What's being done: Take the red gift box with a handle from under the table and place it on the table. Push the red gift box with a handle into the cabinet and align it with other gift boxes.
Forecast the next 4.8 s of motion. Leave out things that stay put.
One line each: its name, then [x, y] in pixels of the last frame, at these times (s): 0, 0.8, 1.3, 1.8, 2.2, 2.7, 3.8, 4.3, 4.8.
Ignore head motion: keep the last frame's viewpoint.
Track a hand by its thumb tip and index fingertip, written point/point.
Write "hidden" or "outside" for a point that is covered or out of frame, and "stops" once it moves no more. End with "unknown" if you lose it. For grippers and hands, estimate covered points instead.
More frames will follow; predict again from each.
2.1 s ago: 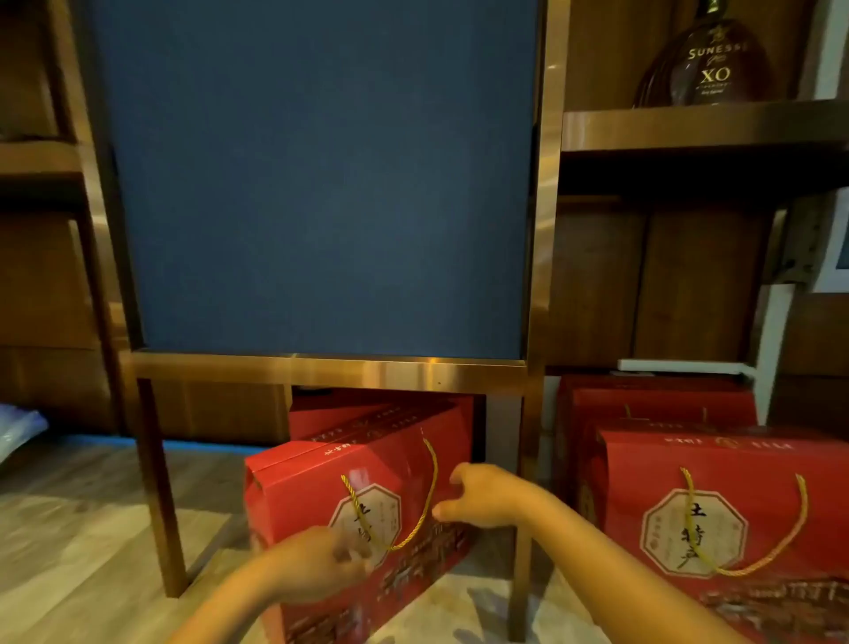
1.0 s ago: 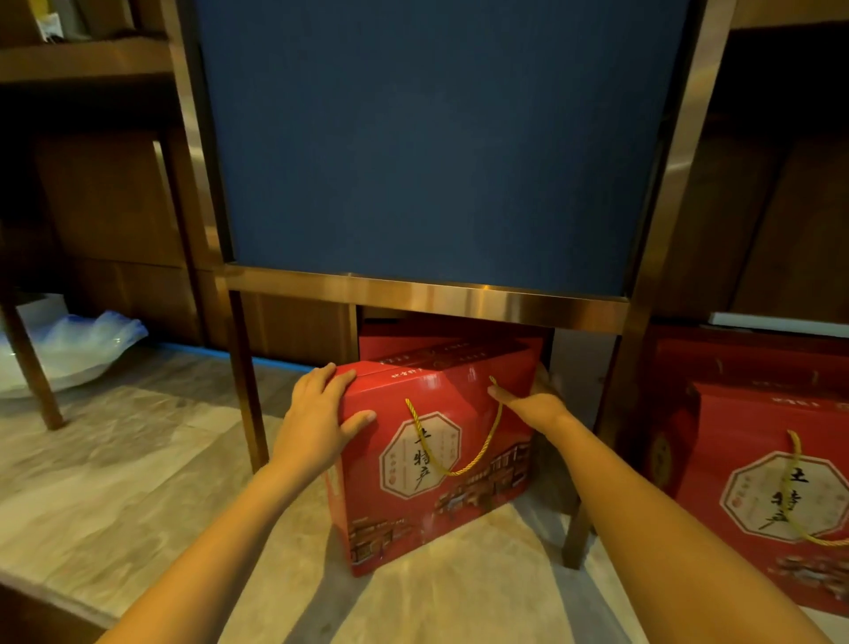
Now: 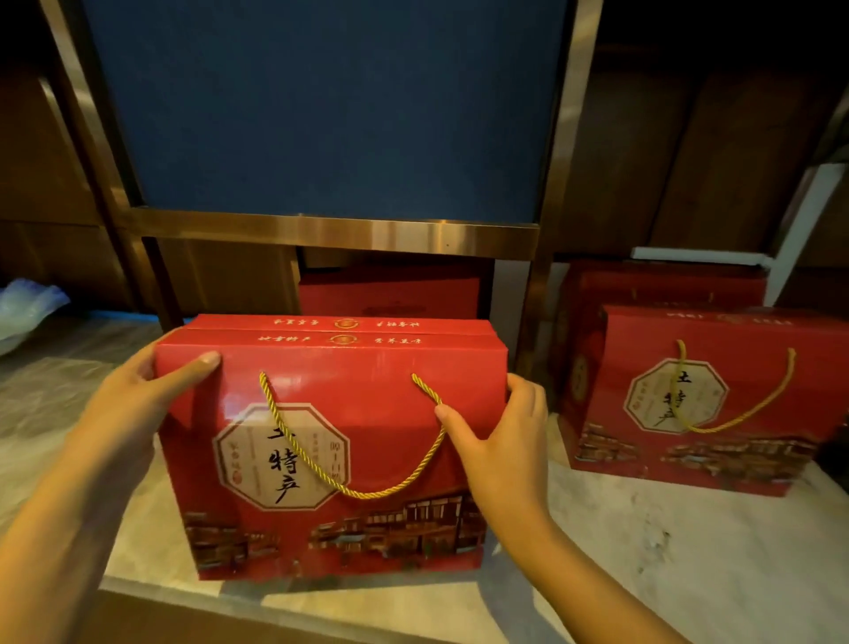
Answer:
red gift box with gold rope handle: [334, 449] [742, 518] [748, 465] [725, 466] [724, 470] [706, 464] [698, 448] [692, 436] [692, 436]
red gift box with gold rope handle: [710, 401] [710, 401] [710, 401] [710, 401] [710, 401] [710, 401] [710, 401] [726, 310] [713, 312]
left hand: [215, 358]/[219, 334] [643, 420]/[617, 353] [683, 383]/[652, 333] [678, 390]/[641, 338] [680, 400]/[645, 340] [659, 391]/[625, 332] [662, 358]/[599, 311] [624, 292]/[605, 302] [591, 300]/[602, 307]
right hand: [439, 399]/[494, 362] outside outside outside outside outside outside [839, 303]/[848, 315] [826, 317]/[810, 342]

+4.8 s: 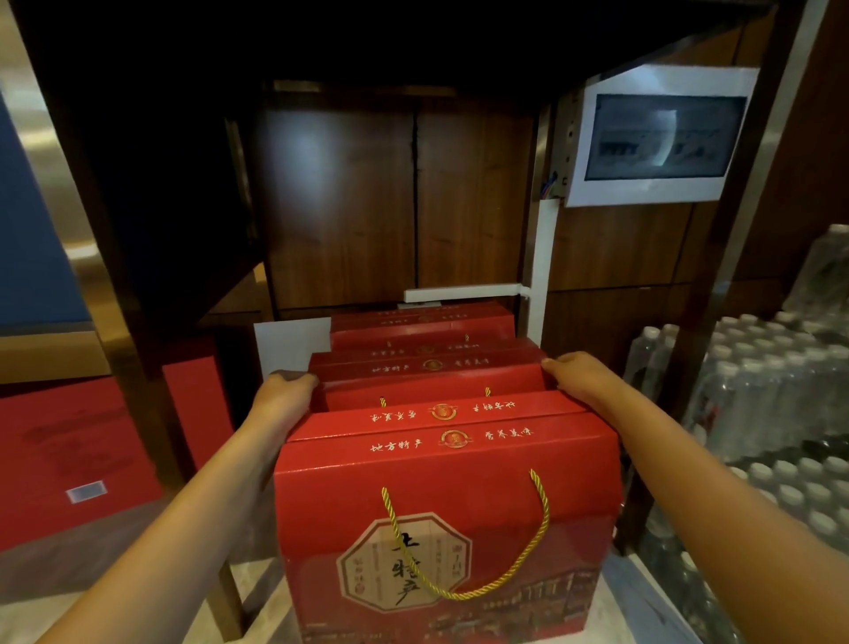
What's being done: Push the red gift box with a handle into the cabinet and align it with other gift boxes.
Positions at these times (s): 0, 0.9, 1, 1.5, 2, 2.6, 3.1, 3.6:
left hand: [313, 378]/[321, 386] [345, 325]/[341, 338] [343, 330]/[344, 339] [336, 333]/[338, 340] [337, 337]/[339, 344] [352, 332]/[343, 340] [343, 385]/[330, 361] [229, 498]/[229, 450]
right hand: [543, 359]/[540, 383] [505, 311]/[504, 328] [509, 314]/[509, 332] [505, 320]/[502, 330] [506, 322]/[500, 332] [507, 328]/[512, 342] [508, 366]/[505, 349] [274, 542]/[258, 489]

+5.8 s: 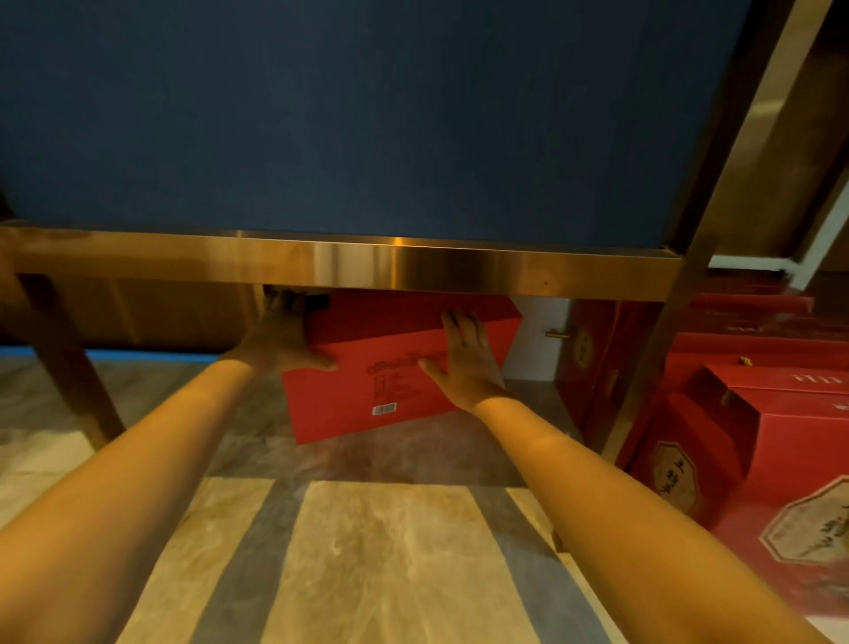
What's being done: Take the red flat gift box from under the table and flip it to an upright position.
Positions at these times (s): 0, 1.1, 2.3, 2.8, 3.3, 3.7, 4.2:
flat red gift box with black band: [393, 365] [398, 452] [426, 508] [420, 501] [391, 479] [387, 453] [388, 446]
left hand: [340, 370]/[323, 295] [380, 458]/[285, 423] [380, 368]/[341, 368] [314, 348]/[309, 339] [245, 365]/[251, 385] [225, 369]/[233, 380] [226, 362]/[240, 399]
right hand: [422, 355]/[448, 309] [422, 428]/[444, 376] [386, 594]/[494, 444] [534, 562]/[575, 428] [527, 489]/[548, 459] [521, 437]/[521, 421] [517, 425]/[528, 415]

